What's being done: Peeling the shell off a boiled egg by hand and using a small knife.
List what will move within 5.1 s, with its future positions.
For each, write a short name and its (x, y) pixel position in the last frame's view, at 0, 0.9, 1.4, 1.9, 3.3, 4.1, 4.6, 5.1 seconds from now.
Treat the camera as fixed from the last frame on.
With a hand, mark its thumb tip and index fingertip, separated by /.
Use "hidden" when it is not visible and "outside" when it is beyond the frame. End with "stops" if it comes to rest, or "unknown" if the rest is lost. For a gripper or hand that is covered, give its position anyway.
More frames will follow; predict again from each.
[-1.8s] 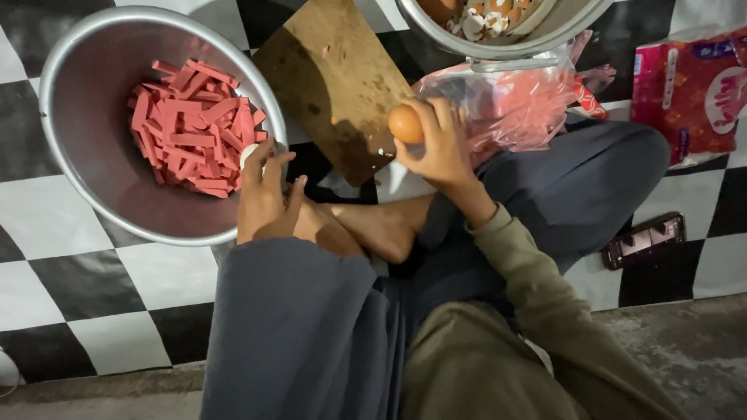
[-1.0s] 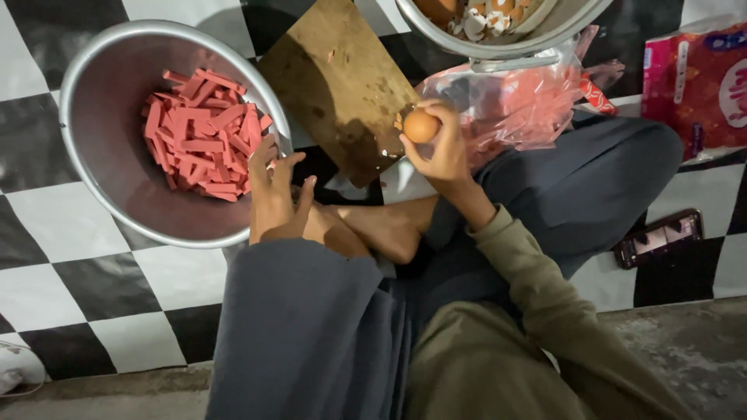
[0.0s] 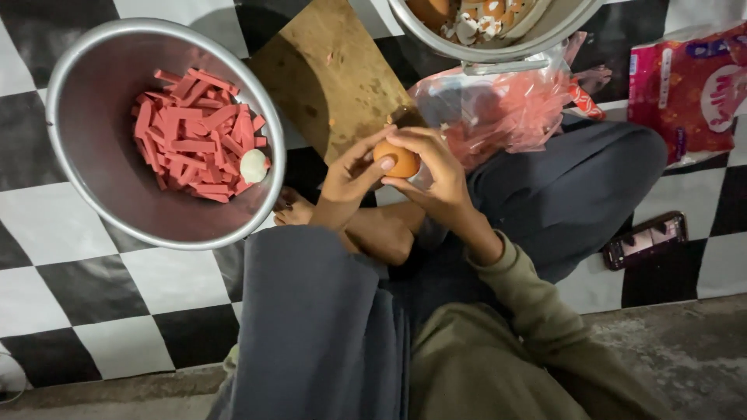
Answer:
brown boiled egg: (396, 159) (392, 167) (385, 155) (388, 163) (446, 182) (433, 178) (416, 165) (418, 173)
left hand: (390, 161)/(391, 126) (387, 162)/(391, 140) (372, 156)/(381, 134) (383, 172)/(382, 142) (447, 219)/(446, 153) (427, 210)/(417, 150) (421, 194)/(406, 147) (421, 202)/(410, 155)
right hand: (379, 181)/(388, 137) (393, 184)/(395, 137) (713, 262)/(717, 262) (700, 256)/(691, 261) (455, 202)/(463, 155) (443, 197)/(457, 144) (724, 245)/(741, 266) (692, 241)/(688, 260)

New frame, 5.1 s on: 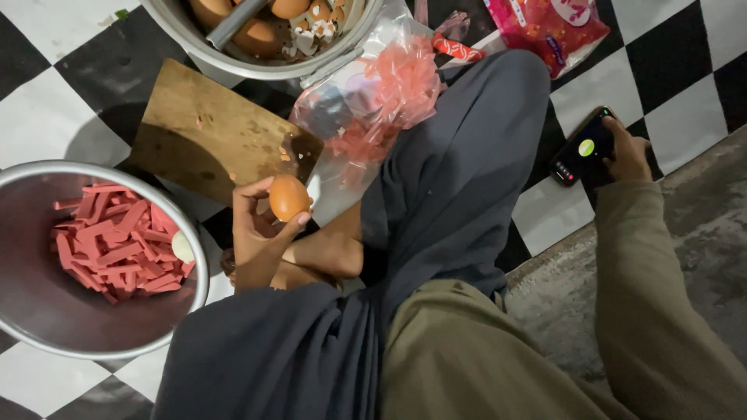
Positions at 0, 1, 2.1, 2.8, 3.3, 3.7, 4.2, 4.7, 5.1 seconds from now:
left hand: (306, 220)/(272, 185) (302, 220)/(266, 185) (295, 217)/(262, 183) (292, 217)/(258, 184) (294, 217)/(260, 184) (291, 216)/(258, 185) (291, 214)/(259, 184) stops
right hand: (611, 117)/(622, 134) (606, 147)/(598, 146) (569, 170)/(599, 150) (601, 135)/(609, 135) (599, 112)/(621, 132) (629, 134)/(604, 128) (563, 137)/(601, 159) (574, 130)/(626, 144) (574, 126)/(625, 141)

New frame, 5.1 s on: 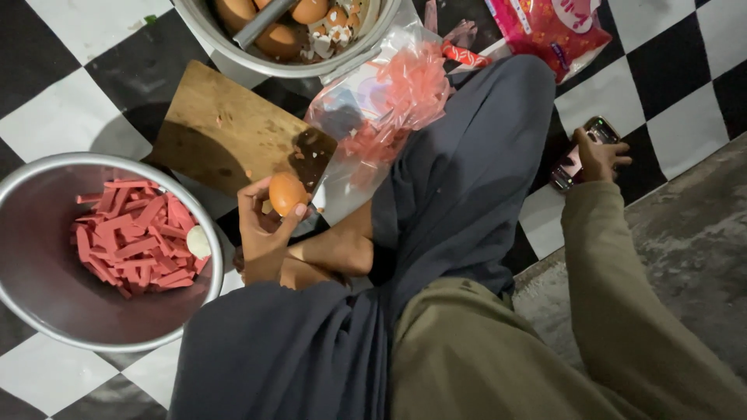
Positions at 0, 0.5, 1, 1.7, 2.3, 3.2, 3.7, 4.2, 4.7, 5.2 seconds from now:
brown boiled egg: (287, 194) (289, 193) (289, 192) (322, 183) (307, 177) (324, 168) (330, 171) (329, 173) (332, 174) (327, 178)
left hand: (301, 210)/(273, 181) (303, 209)/(275, 181) (302, 208)/(274, 180) (346, 208)/(313, 153) (332, 188)/(301, 147) (338, 187)/(311, 144) (346, 188)/(314, 155) (335, 184)/(322, 145) (322, 181)/(319, 142) (338, 191)/(321, 150)
right hand: (577, 132)/(628, 147) (576, 131)/(625, 146) (575, 125)/(630, 144) (334, 203)/(309, 158) (318, 181)/(303, 147) (344, 162)/(334, 140) (344, 183)/(322, 143) (368, 155)/(336, 135) (336, 184)/(336, 149) (339, 174)/(323, 151)

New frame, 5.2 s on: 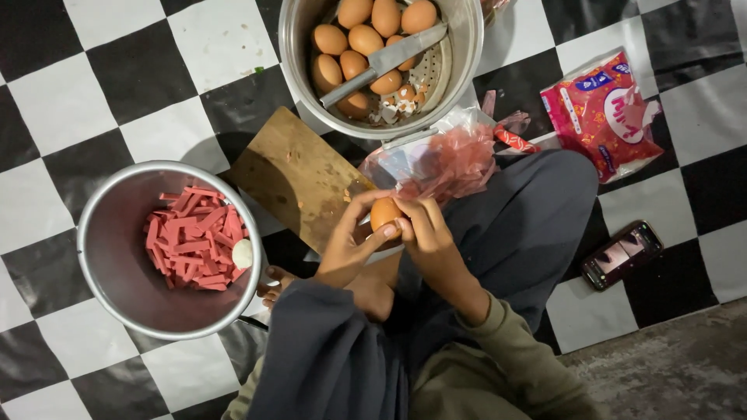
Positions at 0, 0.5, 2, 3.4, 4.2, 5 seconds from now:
brown boiled egg: (388, 217) (394, 219) (394, 227) (382, 223) (375, 228) (384, 231)
left hand: (393, 231)/(387, 192) (394, 228)/(391, 188) (389, 237)/(392, 201) (379, 223)/(386, 203) (385, 231)/(383, 212) (385, 235)/(385, 205)
right hand: (401, 216)/(392, 194) (415, 198)/(404, 193) (416, 205)/(394, 191) (397, 219)/(388, 212) (387, 217)/(385, 216) (397, 214)/(392, 209)

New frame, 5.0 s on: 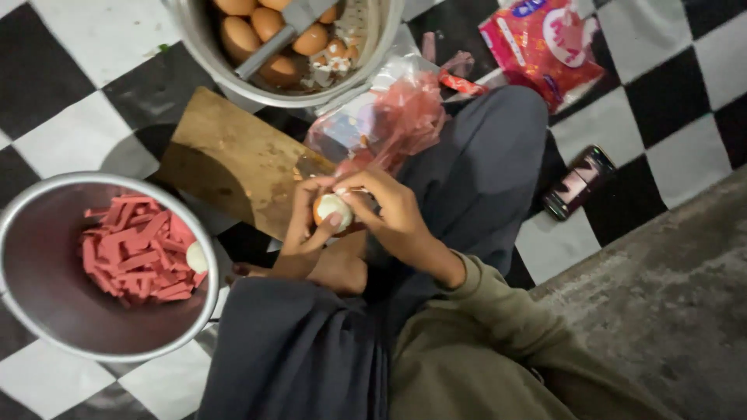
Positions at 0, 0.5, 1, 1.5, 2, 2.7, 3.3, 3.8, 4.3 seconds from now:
brown boiled egg: (333, 212) (315, 203) (315, 205) (309, 207) (300, 211) (315, 198) (317, 200) (318, 199) (306, 198)
left hand: (336, 215)/(330, 184) (312, 201)/(314, 175) (304, 196)/(310, 182) (331, 202)/(309, 189) (328, 210)/(303, 189) (309, 203)/(322, 186) (343, 211)/(322, 183) (340, 208)/(324, 180) (300, 203)/(306, 171)
right hand: (341, 192)/(335, 187) (364, 161)/(351, 149) (313, 213)/(313, 179) (323, 207)/(303, 178) (317, 206)/(305, 189) (321, 203)/(311, 167) (332, 193)/(308, 168) (334, 191)/(315, 170) (364, 152)/(353, 149)

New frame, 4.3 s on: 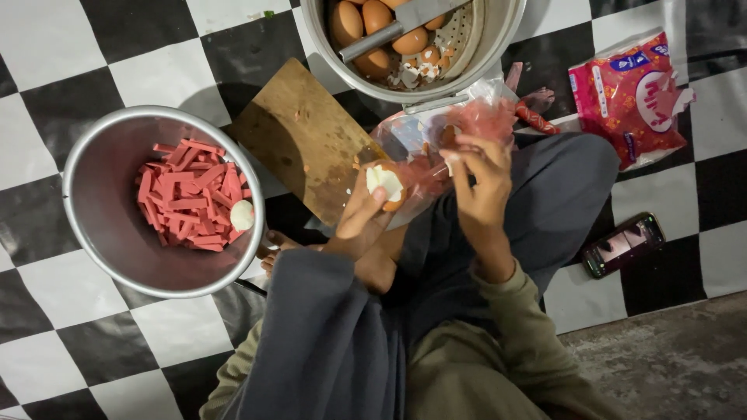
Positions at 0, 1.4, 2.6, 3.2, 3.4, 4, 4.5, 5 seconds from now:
brown boiled egg: (385, 184) (397, 180) (407, 193) (407, 199) (410, 198) (405, 186) stops
left hand: (380, 187)/(391, 159) (403, 196)/(399, 163) (417, 217)/(408, 176) (418, 224)/(409, 178) (418, 225)/(412, 178) (395, 196)/(408, 169) (403, 204)/(404, 165) (406, 206)/(408, 168)
right hand: (449, 157)/(440, 151) (436, 165)/(442, 130) (420, 193)/(421, 180) (436, 178)/(428, 172) (453, 161)/(441, 152) (402, 195)/(414, 156) (420, 192)/(410, 163) (419, 187)/(411, 164)

